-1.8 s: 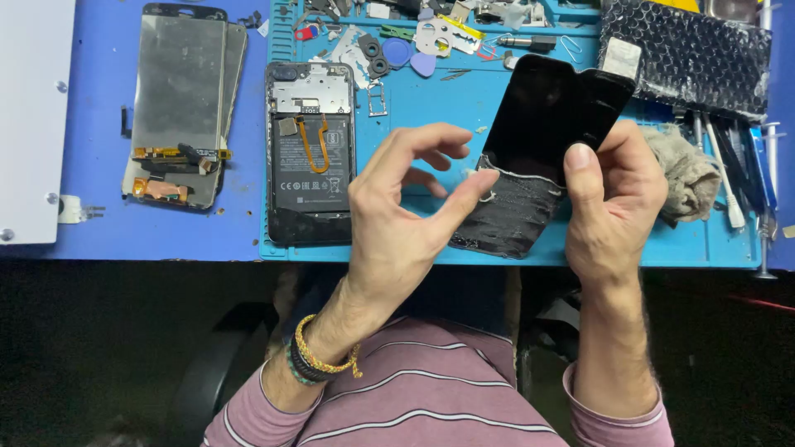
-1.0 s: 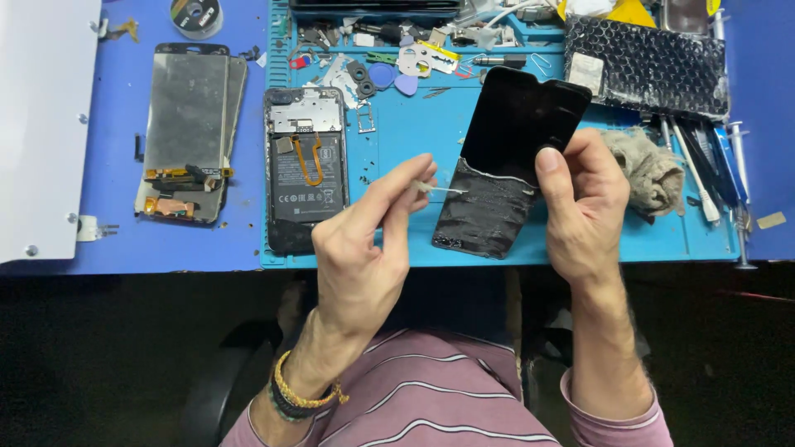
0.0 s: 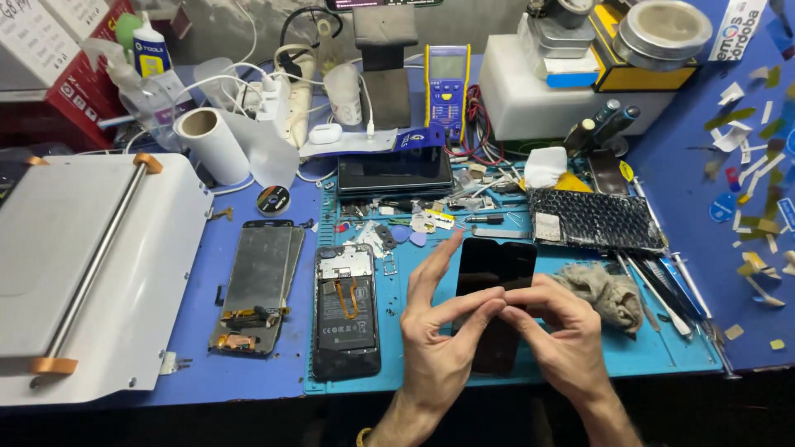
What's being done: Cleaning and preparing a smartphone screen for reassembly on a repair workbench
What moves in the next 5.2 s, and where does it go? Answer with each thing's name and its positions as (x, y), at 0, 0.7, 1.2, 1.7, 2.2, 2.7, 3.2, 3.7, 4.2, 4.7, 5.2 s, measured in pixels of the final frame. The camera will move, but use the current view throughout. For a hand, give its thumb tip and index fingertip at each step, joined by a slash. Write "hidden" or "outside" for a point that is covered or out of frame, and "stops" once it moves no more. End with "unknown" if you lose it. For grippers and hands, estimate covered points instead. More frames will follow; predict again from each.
small wad of whitish adhesive: hidden hidden (496, 319) (567, 269) (517, 258) (510, 264) (537, 266) (503, 263) (517, 280) (509, 253) (514, 252)
left hand: (496, 300)/(503, 287) (502, 314)/(498, 314) (518, 273)/(506, 262) (517, 271)/(487, 247) (507, 270)/(507, 271) (500, 264)/(509, 243) (504, 266)/(519, 250) (498, 265)/(506, 245) (500, 274)/(518, 261) (498, 268)/(507, 244) (497, 265)/(502, 259)
right hand: (502, 308)/(501, 303) (513, 311)/(495, 299) (498, 334)/(503, 313) (563, 267)/(570, 251) (529, 251)/(519, 242) (517, 263)/(519, 267) (534, 265)/(544, 253) (512, 266)/(513, 257) (518, 272)/(527, 274) (513, 250)/(511, 253) (522, 244)/(528, 230)

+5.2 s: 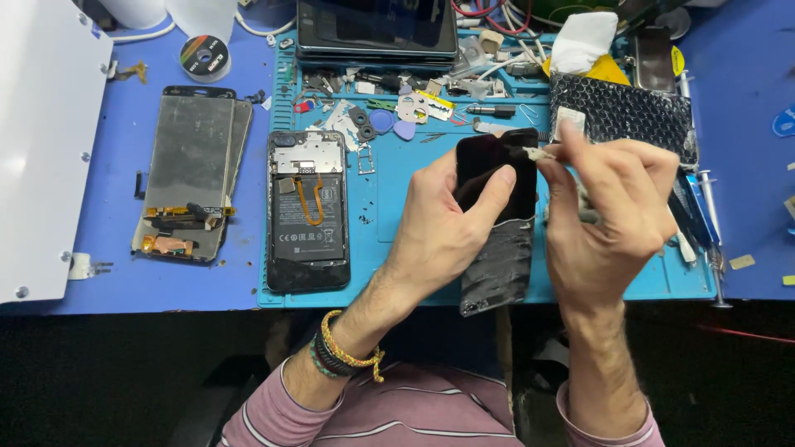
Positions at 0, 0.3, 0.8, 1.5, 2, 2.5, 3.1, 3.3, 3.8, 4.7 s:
black phone screen panel: (496, 221) (483, 227) (475, 226) (471, 231) (476, 229) (478, 231) (473, 233) (473, 232) (474, 232) (481, 243)
small wad of whitish adhesive: (537, 154) (500, 164) (497, 152) (495, 162) (491, 156) (487, 160) (498, 164) (503, 172) (488, 151) (498, 155)
left hand: (510, 171)/(516, 164) (493, 171)/(509, 137) (491, 185)/(499, 177) (498, 183)/(509, 151) (496, 187)/(503, 156) (505, 187)/(512, 152) (501, 186)/(506, 152) (496, 187)/(496, 149) (500, 189)/(509, 151) (508, 202)/(484, 211)
right hand: (549, 144)/(566, 123) (513, 170)/(504, 152) (482, 234)/(510, 122) (512, 247)/(491, 163) (523, 213)/(501, 147) (514, 210)/(492, 157) (506, 207)/(479, 155) (518, 202)/(499, 174) (505, 196)/(474, 154) (515, 151)/(514, 148)

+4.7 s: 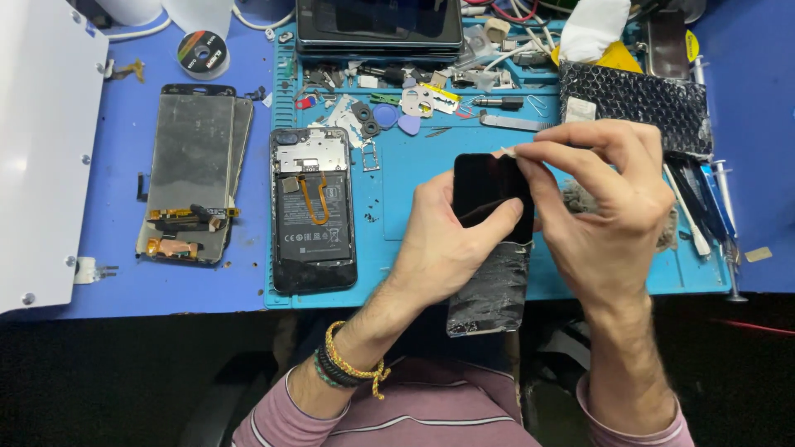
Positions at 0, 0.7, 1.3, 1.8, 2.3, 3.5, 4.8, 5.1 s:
small wad of whitish adhesive: (507, 151) (492, 147) (495, 140) (495, 143) hidden (509, 166) (522, 154) (519, 165)
left hand: (517, 199)/(492, 209) (507, 183)/(507, 132) (517, 184)/(514, 137) (511, 189)/(499, 132) (511, 187)/(510, 138) (523, 204)/(530, 162) (528, 193)/(536, 156) (522, 191)/(530, 155)
right hand: (524, 146)/(523, 144) (510, 200)/(495, 150) (515, 185)/(499, 124) (497, 188)/(493, 111) (513, 176)/(505, 169) (534, 188)/(509, 158) (528, 175)/(500, 153) (521, 189)/(490, 169)

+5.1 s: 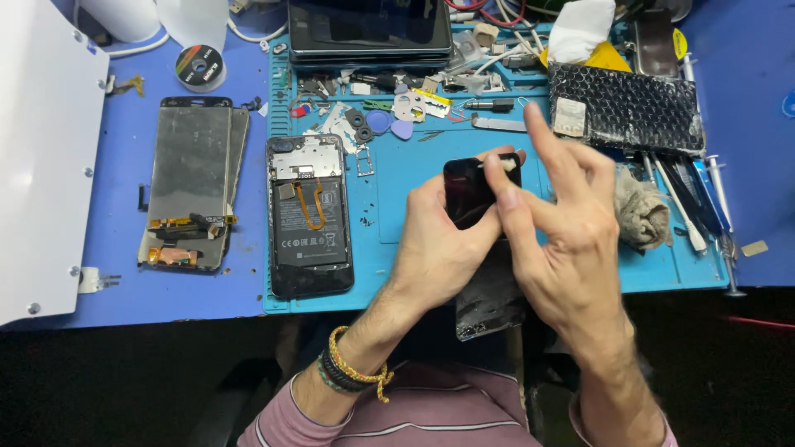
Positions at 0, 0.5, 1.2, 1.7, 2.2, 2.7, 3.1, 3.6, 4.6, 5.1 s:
black phone screen panel: (487, 243) (487, 243) (482, 239) (480, 234) (484, 238) (480, 241) (470, 240) (484, 226) (447, 167) (448, 195)
small wad of whitish adhesive: (506, 164) (504, 167) (496, 169) (557, 181) hidden hidden hidden hidden hidden hidden
left hand: (511, 190)/(518, 155) (513, 190)/(521, 154) (506, 187)/(510, 148) (504, 191)/(507, 142) (512, 197)/(510, 150) (500, 204)/(492, 193) (503, 205)/(490, 194) (511, 196)/(509, 172) (455, 160)/(430, 171) (453, 189)/(432, 171)
right hand: (508, 188)/(477, 170) (509, 191)/(478, 169) (502, 192)/(477, 172) (561, 176)/(579, 161) (677, 363)/(680, 353) (672, 389)/(655, 410) (659, 391)/(675, 374) (650, 423)/(627, 408) (511, 166)/(484, 201) (469, 186)/(437, 159)

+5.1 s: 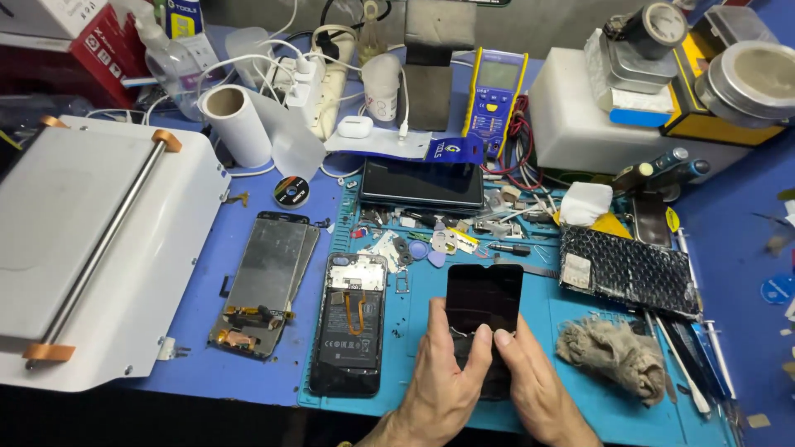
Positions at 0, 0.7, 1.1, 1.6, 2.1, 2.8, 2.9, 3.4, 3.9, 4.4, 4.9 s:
black phone screen panel: (481, 330) (493, 346) (495, 346) (499, 346) (500, 341) (500, 341) (501, 343) (504, 343) (501, 342) (502, 345) (503, 348)
left hand: (486, 328)/(469, 307) (491, 362)/(478, 343) (491, 356)/(463, 296) (486, 367)/(482, 340) (502, 357)/(485, 327) (507, 358)/(498, 342) (505, 362)/(497, 345) (506, 356)/(500, 323) (490, 365)/(484, 328) (501, 360)/(494, 334) (496, 371)/(483, 326)
right hand: (499, 328)/(473, 296) (512, 345)/(501, 342) (525, 355)/(531, 386) (525, 357)/(545, 395) (529, 373)/(509, 371) (528, 375)/(517, 385) (532, 366)/(500, 360) (524, 369)/(506, 363) (517, 360)/(517, 382) (515, 380)/(498, 343) (522, 378)/(499, 347)

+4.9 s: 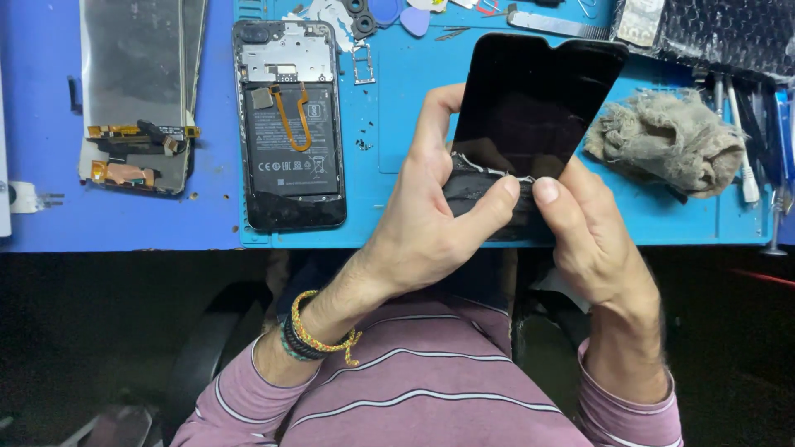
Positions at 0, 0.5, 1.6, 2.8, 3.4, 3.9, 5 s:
left hand: (513, 178)/(494, 110) (530, 168)/(514, 142) (528, 186)/(512, 148) (529, 173)/(495, 124) (529, 167)/(503, 128) (513, 176)/(488, 109) (535, 182)/(516, 120)
right hand: (545, 186)/(509, 150) (588, 169)/(548, 208) (550, 175)/(559, 208) (541, 210)/(511, 179) (528, 199)/(504, 163) (534, 182)/(507, 132) (557, 200)/(543, 216)

